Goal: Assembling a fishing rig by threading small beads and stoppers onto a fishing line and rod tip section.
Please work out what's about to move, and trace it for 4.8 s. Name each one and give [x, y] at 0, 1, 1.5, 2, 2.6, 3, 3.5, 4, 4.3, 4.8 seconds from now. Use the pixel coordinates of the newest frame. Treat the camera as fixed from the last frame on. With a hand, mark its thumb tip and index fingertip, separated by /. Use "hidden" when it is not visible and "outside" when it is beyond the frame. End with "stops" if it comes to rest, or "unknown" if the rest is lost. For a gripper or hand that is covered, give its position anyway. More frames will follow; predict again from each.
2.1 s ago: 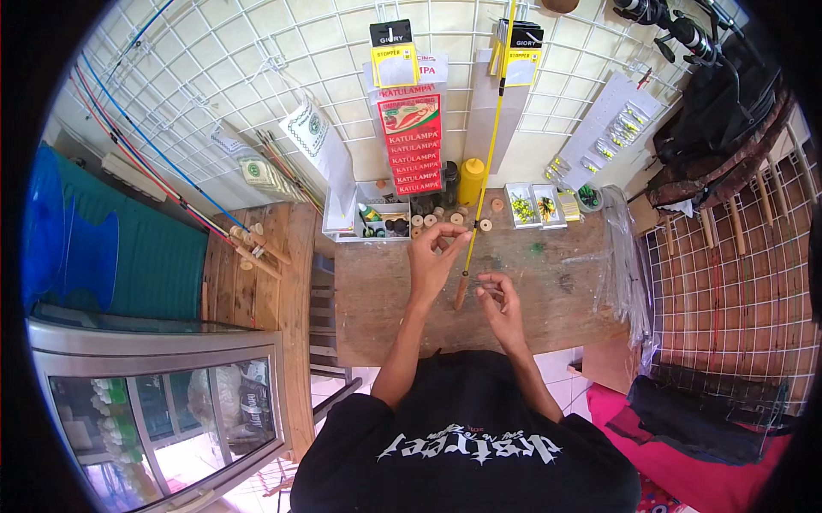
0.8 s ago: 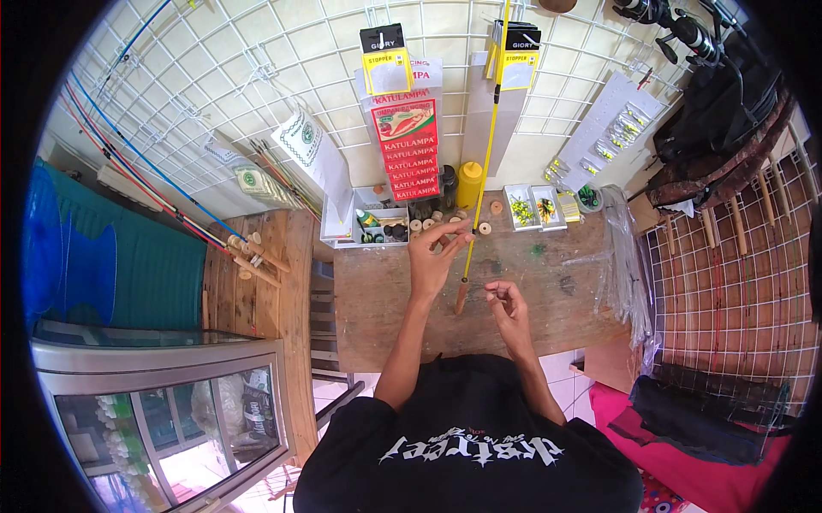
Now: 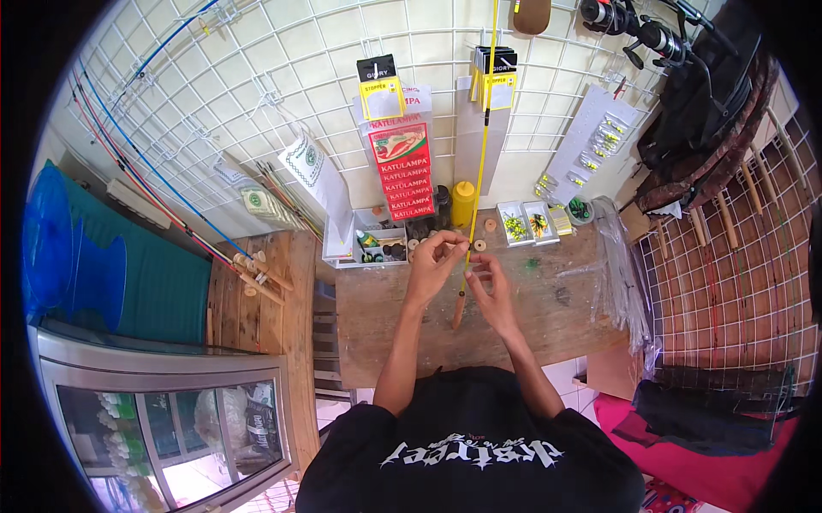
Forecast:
yellow fishing rod with wooden handle: [482, 164] [474, 170] [477, 164] [477, 166] [495, 145] [500, 162] [495, 152] stops
left hand: [466, 247]/[466, 243] [459, 237]/[457, 236] [447, 204]/[447, 202] [469, 134]/[470, 130] [487, 199]/[485, 190] [476, 214]/[469, 204] [471, 215]/[464, 203] [469, 214]/[464, 203] [471, 215]/[465, 203] [473, 208]/[464, 186]
right hand: [471, 275]/[474, 261] [466, 264]/[469, 258] [466, 259]/[469, 246] [485, 213]/[485, 195] [483, 219]/[488, 201] [479, 241]/[486, 224] [475, 243]/[480, 227] stops

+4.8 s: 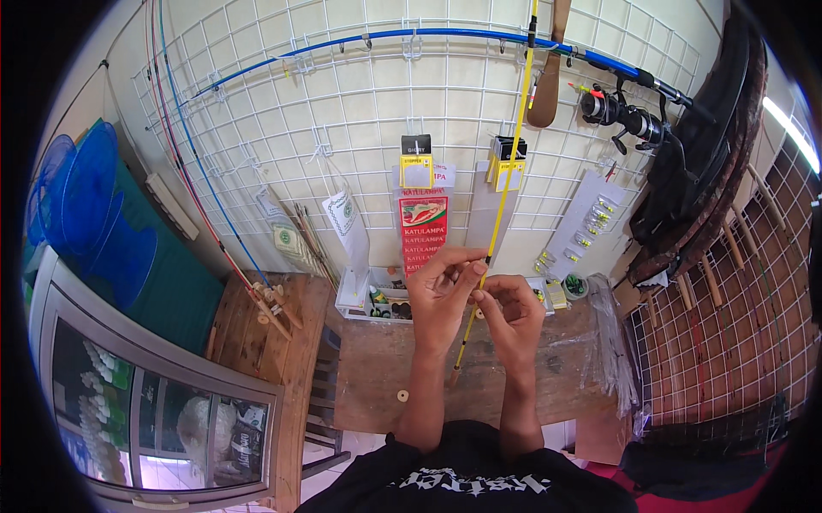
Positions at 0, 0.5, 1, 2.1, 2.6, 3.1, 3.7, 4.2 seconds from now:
yellow fishing rod with wooden handle: [500, 221] [498, 217] [491, 217] [492, 161] [503, 155] [510, 185] [518, 256] [485, 277]
left hand: [482, 264]/[477, 247] [484, 256]/[480, 246] [495, 180]/[487, 170] [506, 65]/[491, 48] [522, 48]/[510, 31] [561, 45]/[551, 38] [688, 136]/[683, 141] [633, 233]/[634, 226]
right hand: [478, 295]/[484, 282] [479, 288]/[485, 275] [476, 286]/[482, 276] [472, 279]/[476, 271] [475, 278]/[479, 270] [467, 284]/[471, 274] [479, 284]/[489, 273] [446, 288]/[448, 283]

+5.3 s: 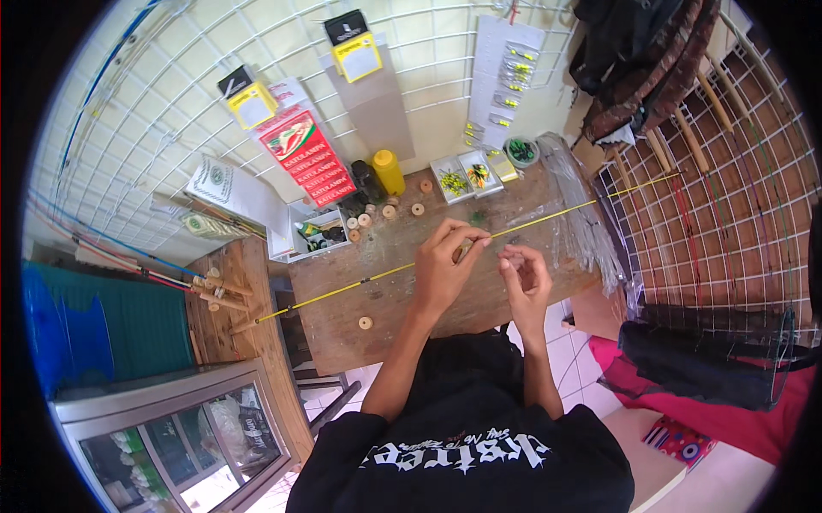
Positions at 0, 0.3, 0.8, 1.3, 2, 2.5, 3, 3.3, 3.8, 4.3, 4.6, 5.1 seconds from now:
yellow fishing rod with wooden handle: [465, 245] [473, 260] [479, 260] [480, 257] [496, 250] [493, 259] [484, 272] [485, 277] [489, 281] [484, 283] stops
left hand: [485, 243]/[484, 235] [488, 257]/[488, 249] [487, 260]/[490, 253] [486, 256]/[489, 248] [486, 256]/[485, 248] [475, 270]/[475, 258] [562, 251]/[567, 236] [569, 252]/[569, 244] [572, 250]/[569, 243] [573, 254]/[570, 252] stops
right hand: [504, 261]/[508, 248] [496, 261]/[498, 250] [497, 258]/[499, 254] [499, 257]/[501, 252] [574, 234]/[570, 233] [574, 237]/[567, 235] [578, 245]/[573, 244] [582, 250]/[578, 249] [582, 254]/[583, 251] [580, 258]/[585, 247] [585, 258]/[585, 247] [592, 258]/[585, 244]

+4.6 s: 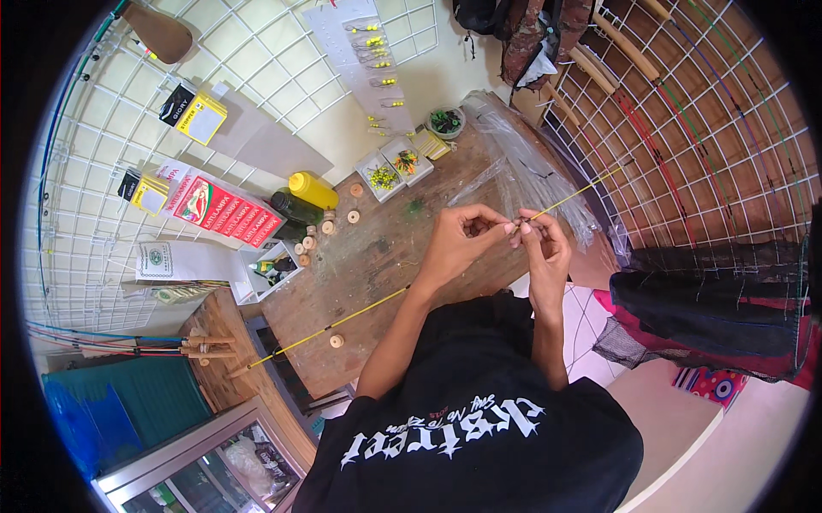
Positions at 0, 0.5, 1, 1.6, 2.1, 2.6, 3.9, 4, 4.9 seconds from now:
yellow fishing rod with wooden handle: [408, 287] [409, 290] [414, 289] [415, 288] [414, 296] [405, 278] [372, 272] stops
left hand: [507, 227]/[507, 224] [512, 228]/[511, 226] [519, 228]/[518, 222] [525, 234]/[516, 223] [520, 239]/[515, 231] [277, 333]/[274, 338] [279, 340]/[277, 338] [283, 338]/[282, 334] [431, 240]/[427, 229]
right hand: [522, 227]/[522, 213] [532, 224]/[521, 209] [533, 226]/[520, 216] [531, 235]/[530, 229] [560, 218]/[556, 214] [556, 190]/[550, 190] [493, 189]/[493, 188] [485, 191]/[485, 191] [460, 213]/[458, 213]

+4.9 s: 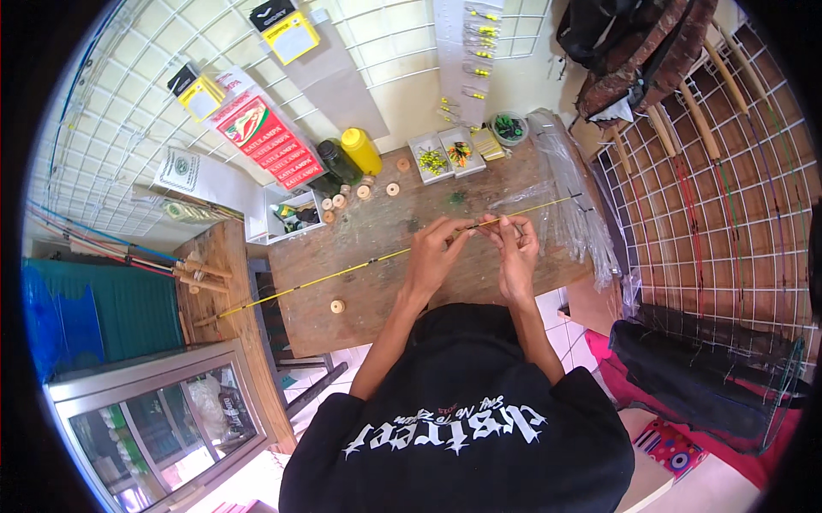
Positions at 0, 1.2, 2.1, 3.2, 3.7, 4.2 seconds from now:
yellow fishing rod with wooden handle: [401, 251] [418, 248] [408, 250] stops
right hand: [506, 219]/[503, 219] [566, 201]/[567, 193] [562, 198]/[564, 191] stops

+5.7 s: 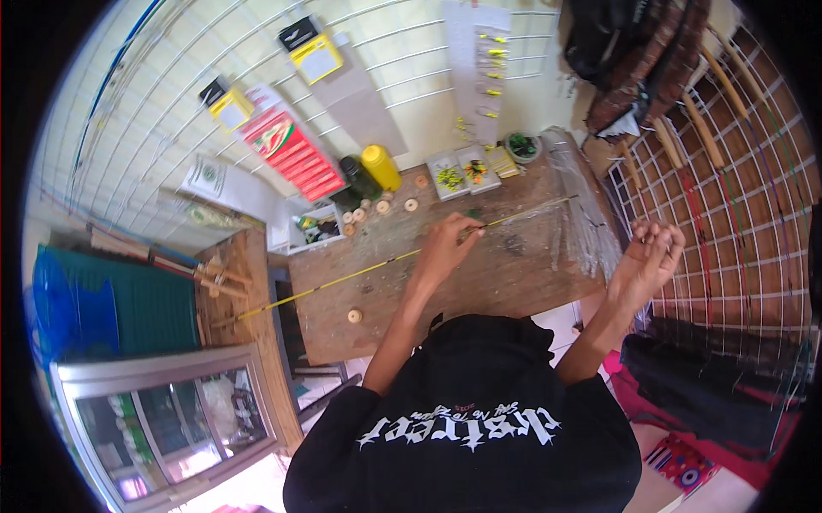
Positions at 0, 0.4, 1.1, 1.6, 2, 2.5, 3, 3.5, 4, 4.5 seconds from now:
yellow fishing rod with wooden handle: [398, 258] [388, 259] [381, 268] [369, 283] [369, 283] [367, 284] [353, 287] [347, 269] [348, 265] [345, 271]
left hand: [482, 232]/[481, 223] [482, 234]/[481, 221] [487, 252]/[485, 236] [402, 267]/[397, 261] [348, 309]/[343, 306] [328, 319]/[322, 318] [304, 293]/[302, 297] [312, 340]/[317, 344] [320, 350]/[325, 353] [340, 338]/[340, 343]
right hand: [664, 233]/[666, 227] [543, 236]/[547, 232] [501, 260]/[503, 256] [485, 277]/[486, 273] [457, 288]/[457, 280] [428, 283]/[424, 270] [425, 276]/[425, 269] [427, 249]/[430, 246] stops

